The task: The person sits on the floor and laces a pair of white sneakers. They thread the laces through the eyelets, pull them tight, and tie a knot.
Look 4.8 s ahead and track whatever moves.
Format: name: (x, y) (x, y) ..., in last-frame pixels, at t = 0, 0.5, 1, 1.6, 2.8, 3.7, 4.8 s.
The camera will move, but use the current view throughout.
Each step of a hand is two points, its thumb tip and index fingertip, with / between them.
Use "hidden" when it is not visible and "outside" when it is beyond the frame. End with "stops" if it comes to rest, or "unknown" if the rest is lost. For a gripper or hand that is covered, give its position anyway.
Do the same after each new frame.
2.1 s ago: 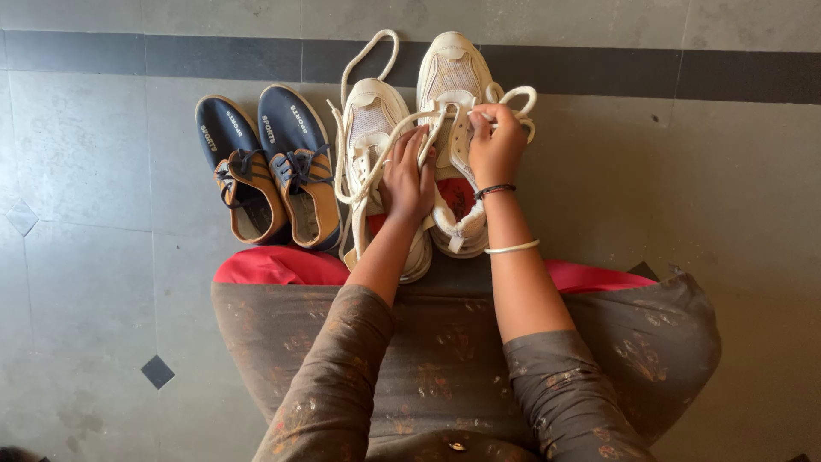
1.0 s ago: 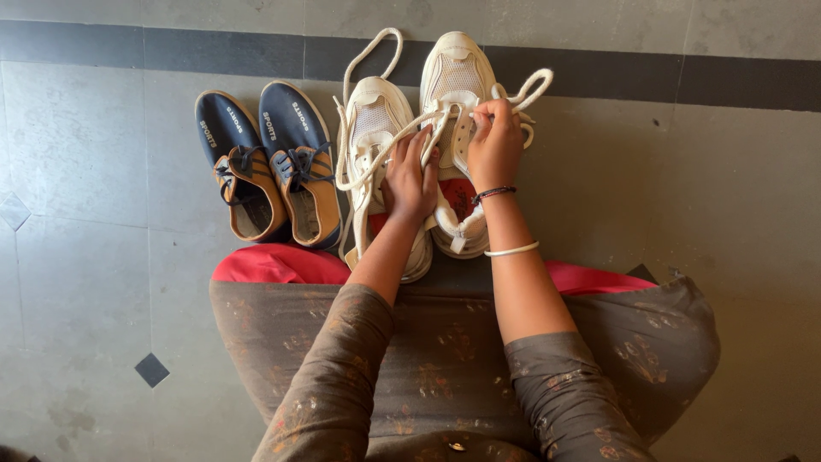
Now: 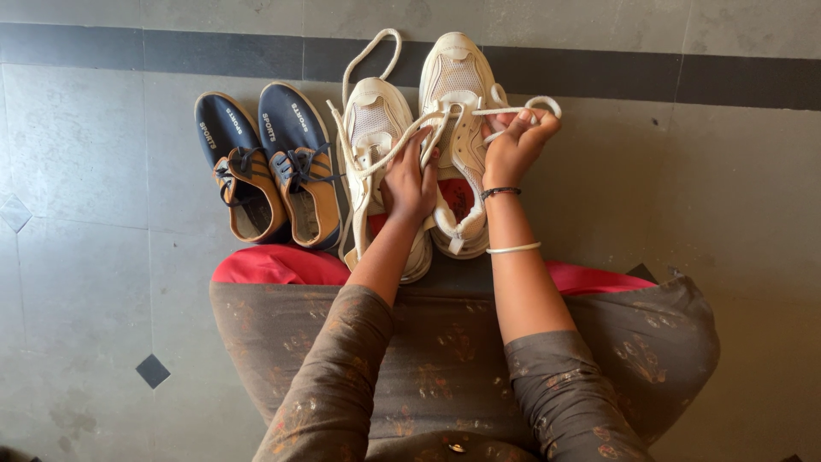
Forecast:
white shoelace: (500, 112) (489, 111) (491, 109) (494, 107) (494, 109) (490, 112) (463, 125)
white sneaker: (457, 148) (457, 147) (457, 148) (456, 146) (455, 146) (456, 147) (456, 172)
left hand: (430, 152)/(426, 130) (432, 151)/(407, 116) (433, 152)/(427, 127) (426, 157)/(425, 129) (426, 156)/(424, 129) (428, 152)/(424, 132) (443, 250)/(415, 199)
right hand: (527, 110)/(526, 110) (476, 122)/(474, 103) (480, 111)/(482, 110) (502, 107)/(502, 104) (508, 108)/(505, 107) (472, 113)/(482, 113) (454, 164)/(463, 126)

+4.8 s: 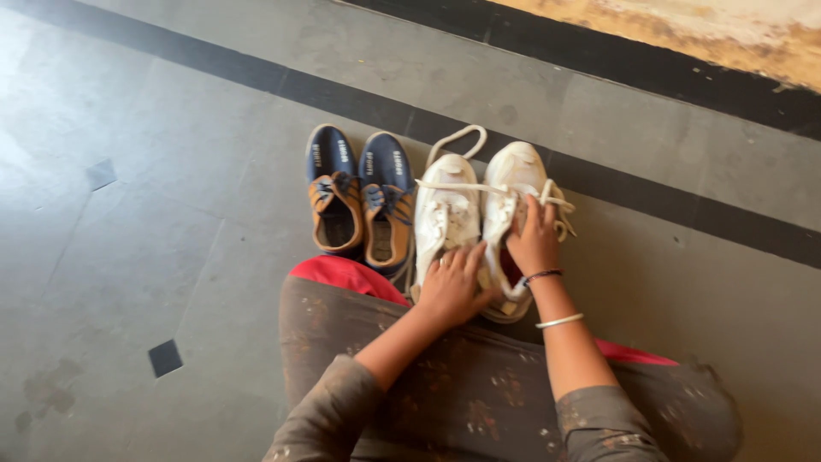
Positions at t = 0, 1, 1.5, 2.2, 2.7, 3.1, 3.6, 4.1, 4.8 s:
white shoelace: (529, 195) (545, 203) (543, 201) (551, 206) (541, 203) (551, 201) (547, 191) (557, 200) (547, 198)
white sneaker: (513, 231) (524, 238) (524, 244) (529, 235) (519, 223) stops
left hand: (495, 292)/(480, 242) (480, 271)/(483, 258) (491, 277)/(488, 260) (486, 256)/(492, 250) (523, 231)/(496, 214) (507, 219)/(497, 221) (508, 226)/(519, 199) (501, 228)/(514, 199) (503, 222)/(487, 239)
right hand: (513, 225)/(529, 195) (533, 207)/(535, 205) (531, 229)/(538, 219) (546, 239)/(541, 216) (535, 211)/(539, 201) (563, 198)/(560, 202) (542, 204)/(549, 190) (573, 197)/(569, 200) (548, 201)/(556, 201)

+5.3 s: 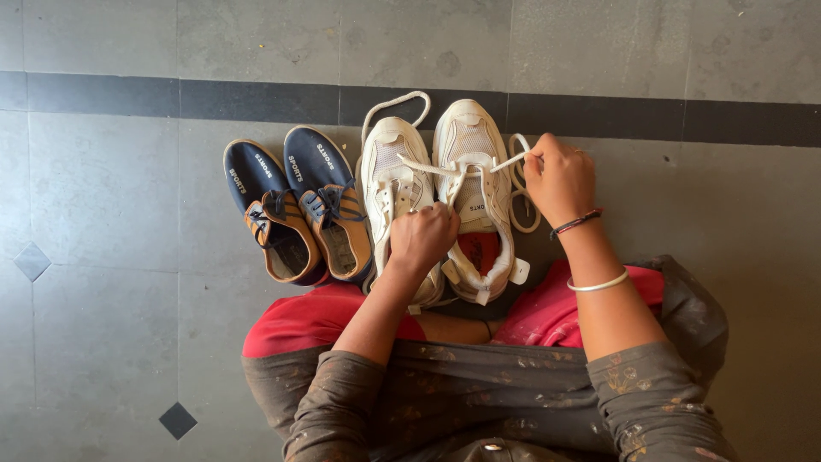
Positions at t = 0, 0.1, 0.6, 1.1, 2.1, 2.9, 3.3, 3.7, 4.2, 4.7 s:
white shoelace: (518, 159) (517, 158) (506, 166) (512, 163) (510, 161) (530, 152) (539, 164) stops
left hand: (451, 208)/(439, 229) (450, 208)/(438, 230) (453, 210)/(438, 227) (453, 210)/(439, 226) (452, 210)/(438, 224) (454, 212)/(434, 209) (450, 210)/(433, 206) stops
right hand: (528, 155)/(538, 159) (526, 154)/(532, 157) (491, 172)/(497, 170) (518, 154)/(516, 156) (516, 153)/(525, 157) (486, 180)/(487, 169) (486, 172)/(493, 170) (505, 159)/(509, 163) (493, 166)/(502, 161) (487, 174)/(501, 178)

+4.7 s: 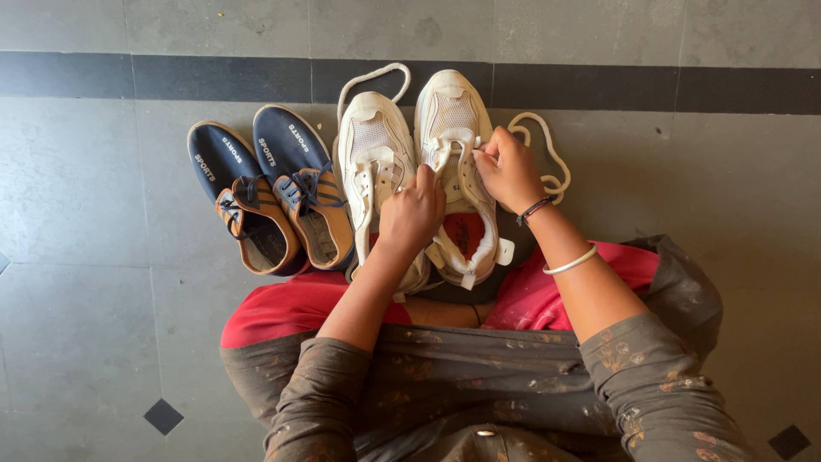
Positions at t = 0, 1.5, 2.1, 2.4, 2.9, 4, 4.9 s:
white shoelace: (536, 146) (538, 144) (541, 144) (538, 147) (522, 173) (542, 239) (539, 364)
white sneaker: (459, 178) (458, 180) (457, 180) (457, 180) (460, 180) (465, 197) (465, 197)
left hand: (437, 183)/(427, 186) (436, 184)/(425, 186) (436, 185)/(426, 183) (436, 184)/(425, 183) (451, 181)/(439, 158) (213, 392)/(275, 393) (458, 414)/(413, 387)
right hand: (478, 154)/(492, 158) (479, 155)/(480, 144) (471, 154)/(478, 156) (469, 154)/(475, 150) (516, 118)/(496, 99) outside outside/(406, 423)

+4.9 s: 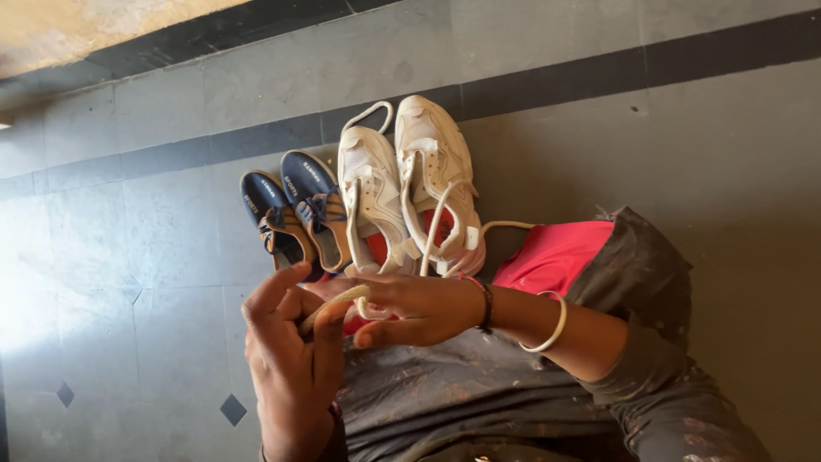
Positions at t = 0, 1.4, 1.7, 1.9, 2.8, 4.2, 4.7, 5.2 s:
white shoelace: (417, 263) (264, 225) (265, 227) (266, 227) (545, 98) (494, 184) (488, 178) (496, 181)
white sneaker: (437, 185) (437, 185) (437, 185) (437, 185) (437, 185) (426, 166) stops
left hand: (337, 292)/(294, 264) outside/(12, 327) outside outside/(1, 349) (386, 240)/(384, 225) (443, 203)/(437, 172) (448, 207)/(442, 171) (453, 208)/(443, 173)
right hand: (358, 342)/(315, 314) (478, 115)/(459, 123) (486, 117)/(465, 117) (493, 121)/(470, 117) outside (441, 139)/(439, 138) (421, 143)/(425, 133) (432, 155)/(429, 152)

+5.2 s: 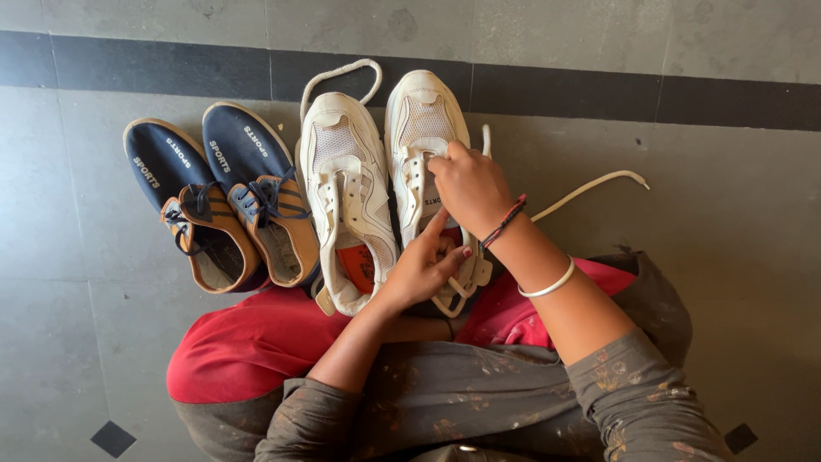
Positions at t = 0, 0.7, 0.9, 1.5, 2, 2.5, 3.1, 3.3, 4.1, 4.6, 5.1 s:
white shoelace: (513, 223) (507, 228) (508, 229) (492, 242) (489, 244) (490, 242) (485, 247) (485, 247) (488, 241) (487, 240) (476, 247)
left hand: (467, 251)/(450, 198) (472, 254)/(463, 216) (473, 250)/(464, 221) (479, 257)/(457, 199) (476, 253)/(454, 198) (429, 214)/(402, 174) (403, 207)/(396, 176) (406, 203)/(396, 169) (417, 208)/(403, 165) (419, 212)/(407, 168) (419, 217)/(416, 188)
right hand: (440, 173)/(435, 169) (440, 175)/(439, 170) (438, 175)/(438, 169) (435, 167)/(436, 168) (424, 160)/(427, 157) (431, 171)/(426, 163) (434, 168)/(428, 156) (434, 166)/(425, 153) (430, 162)/(436, 149) (417, 166)/(420, 154) (407, 158)/(404, 157)

